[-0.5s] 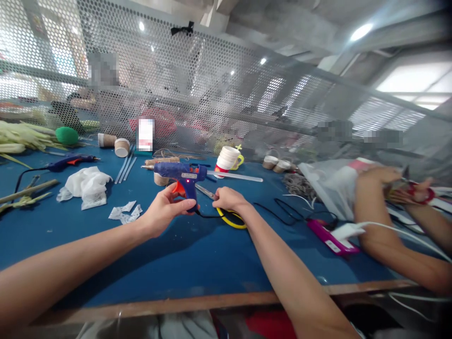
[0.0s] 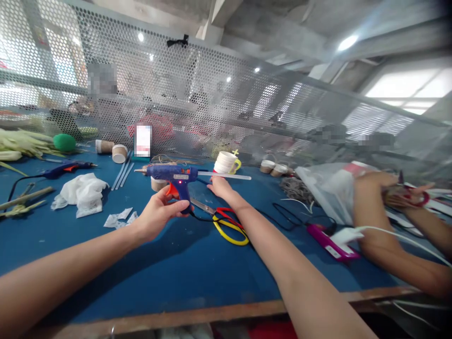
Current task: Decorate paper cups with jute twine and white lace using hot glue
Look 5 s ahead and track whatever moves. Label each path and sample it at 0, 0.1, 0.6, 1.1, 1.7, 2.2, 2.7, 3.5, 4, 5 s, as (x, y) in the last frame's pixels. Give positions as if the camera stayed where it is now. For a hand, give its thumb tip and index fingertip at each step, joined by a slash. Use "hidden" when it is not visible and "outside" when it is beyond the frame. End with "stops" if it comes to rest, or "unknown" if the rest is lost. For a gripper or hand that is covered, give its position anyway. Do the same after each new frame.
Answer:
blue hot glue gun: (176, 177) (175, 177) (176, 176) (217, 175) (217, 180) (214, 183) (212, 184) (210, 185) (192, 190) (204, 185)
paper cup wrapped in jute and lace: (159, 184) (159, 184) (159, 184) (160, 178) (157, 180) (173, 209) (165, 204) stops
short piece of jute twine: hidden hidden hidden (175, 191) (175, 191) (175, 191) (165, 178) (152, 162) (142, 181) (142, 189)
left hand: (191, 202)/(186, 193) (190, 202)/(185, 193) (190, 197)/(184, 190) (172, 187)/(163, 179) (166, 184)/(157, 169) (171, 224)/(173, 191) unknown
right hand: (208, 187)/(209, 182) (204, 186)/(205, 182) (191, 186)/(185, 182) (203, 176)/(203, 179) (204, 184)/(206, 184) (202, 183)/(203, 185) (200, 185)/(201, 188) (197, 187)/(197, 189) (182, 195)/(180, 201) (192, 190)/(193, 190)

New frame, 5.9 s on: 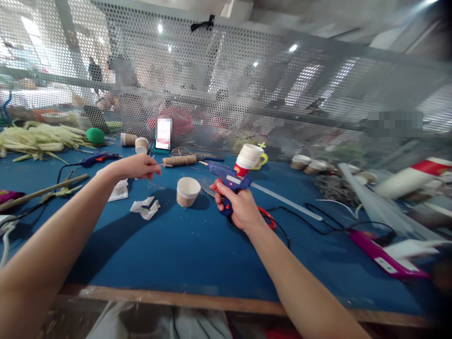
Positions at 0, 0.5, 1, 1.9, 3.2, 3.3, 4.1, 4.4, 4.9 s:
blue hot glue gun: (228, 179) (242, 180) (242, 189) (241, 189) (244, 189) (246, 187) (243, 188) (243, 188) (250, 186)
short piece of jute twine: (156, 175) (192, 175) (195, 170) stops
left hand: (162, 171)/(158, 178) (189, 170)/(194, 181) (197, 179)/(201, 188) (196, 180)/(199, 189) (198, 174)/(202, 183) (198, 173)/(202, 181) (198, 173)/(202, 181) (199, 174)/(202, 184) (201, 177)/(202, 186)
right hand: (216, 183)/(216, 185) (226, 183)/(223, 185) (223, 191)/(228, 205) (225, 190)/(231, 206) (227, 190)/(233, 206) (228, 189)/(233, 206) (228, 191)/(232, 208) (229, 191)/(235, 209) (231, 189)/(239, 208)

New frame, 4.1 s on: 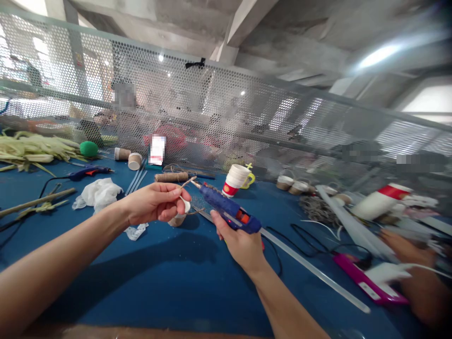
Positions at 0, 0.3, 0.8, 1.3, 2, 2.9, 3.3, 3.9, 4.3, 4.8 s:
blue hot glue gun: (227, 208) (227, 208) (233, 206) (229, 207) (238, 204) (237, 204) (235, 202) stops
short piece of jute twine: (184, 188) (184, 188) (185, 189) (186, 191) (180, 181) (180, 183) (179, 182) (172, 183) (172, 180) (175, 184)
left hand: (185, 192)/(189, 200) (186, 193)/(188, 203) (188, 196)/(189, 205) (186, 198)/(189, 207) (181, 183)/(184, 193) (181, 187)/(184, 198) (178, 185)/(183, 195) (171, 177)/(174, 179) (167, 176)/(169, 174) (168, 177)/(170, 176)
right hand: (213, 211)/(218, 228) (214, 211)/(220, 229) (216, 209)/(223, 229) (214, 209)/(222, 227) (219, 207)/(218, 219) (221, 206)/(219, 220) (219, 205)/(219, 220) (220, 207)/(215, 216) stops

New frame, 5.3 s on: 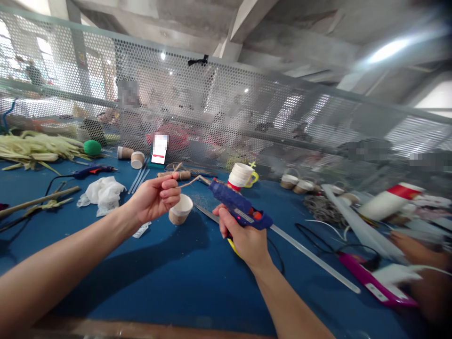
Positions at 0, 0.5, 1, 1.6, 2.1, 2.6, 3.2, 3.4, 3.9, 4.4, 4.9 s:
blue hot glue gun: (238, 205) (237, 206) (240, 207) (230, 214) (221, 216) (219, 215) (213, 221) (217, 216) (212, 220) (215, 218) (212, 216)
short piece of jute twine: (179, 184) (180, 185) (180, 183) (179, 191) (183, 192) (182, 194) (182, 192) (183, 194) (181, 192) stops
left hand: (172, 178)/(174, 176) (174, 183)/(176, 179) (174, 182)/(178, 182) (185, 195)/(189, 197) (187, 196)/(186, 203) (188, 200)/(187, 206) (185, 202)/(178, 209) (186, 201)/(181, 208) (184, 200)/(182, 205) (183, 197)/(184, 202) (182, 198)/(186, 201)
right hand: (220, 207)/(214, 216) (220, 206)/(215, 215) (221, 207)/(215, 215) (214, 218)/(212, 221) (208, 219)/(212, 224) (207, 218)/(215, 226) (205, 222)/(211, 226) stops

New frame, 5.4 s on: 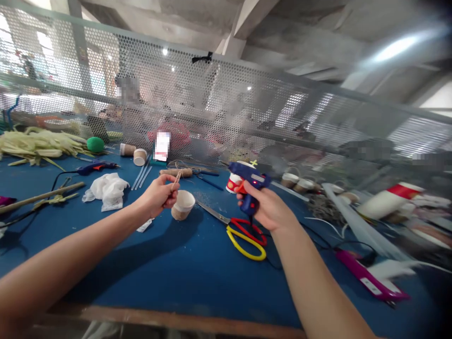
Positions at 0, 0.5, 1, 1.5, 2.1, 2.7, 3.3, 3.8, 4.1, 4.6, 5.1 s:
blue hot glue gun: (249, 181) (232, 192) (231, 204) stops
short piece of jute twine: (175, 182) (176, 181) (180, 182) (183, 180) (192, 176) (189, 181) (188, 184) (188, 184) (188, 184) (186, 184) (193, 175)
left hand: (179, 184)/(176, 181) (177, 182)/(174, 178) (178, 184)/(174, 179) (178, 187)/(179, 182) (184, 182)/(187, 182) (182, 187)/(183, 187) (181, 188)/(182, 189) (181, 189)/(181, 191) (180, 189)/(181, 191) (184, 218)/(184, 193) (180, 217)/(194, 195)
right hand: (238, 182)/(238, 187) (224, 194)/(224, 195) (221, 186)/(220, 188) (190, 191)/(191, 199) (195, 181)/(198, 183) (191, 187)/(194, 188) (190, 189)/(192, 191) (190, 190)/(192, 192) (191, 190)/(191, 191) (192, 189)/(193, 192) (204, 209)/(196, 194)

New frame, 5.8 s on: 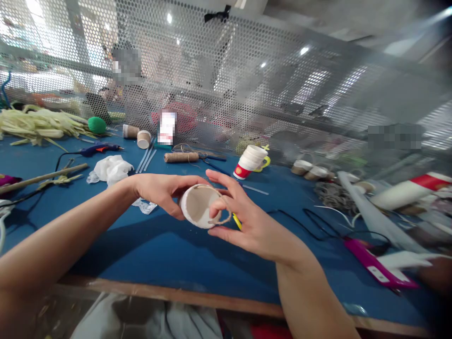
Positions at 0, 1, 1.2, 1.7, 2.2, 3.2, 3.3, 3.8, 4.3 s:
paper cup wrapped in jute and lace: (200, 206) (199, 213) (199, 217) (195, 219) (196, 222) (197, 226) (198, 225) (203, 191) (205, 197)
short piece of jute twine: (227, 210) (217, 190) (218, 194) (215, 197) (217, 199) (222, 202) (222, 201) (224, 189) (223, 177)
left hand: (183, 223)/(214, 196) (178, 229)/(211, 206) (177, 232)/(212, 210) (173, 233)/(209, 214) (174, 234)/(208, 218) (176, 236)/(211, 226) (177, 237)/(212, 225) (199, 214)/(214, 179) (203, 216)/(213, 194)
right hand: (211, 229)/(209, 223) (226, 192)/(231, 196) (217, 190)/(219, 198) (216, 193)/(215, 194) (206, 201)/(205, 193) (205, 198)/(205, 203) (205, 198)/(205, 202) (227, 182)/(228, 188) (232, 189)/(230, 194)

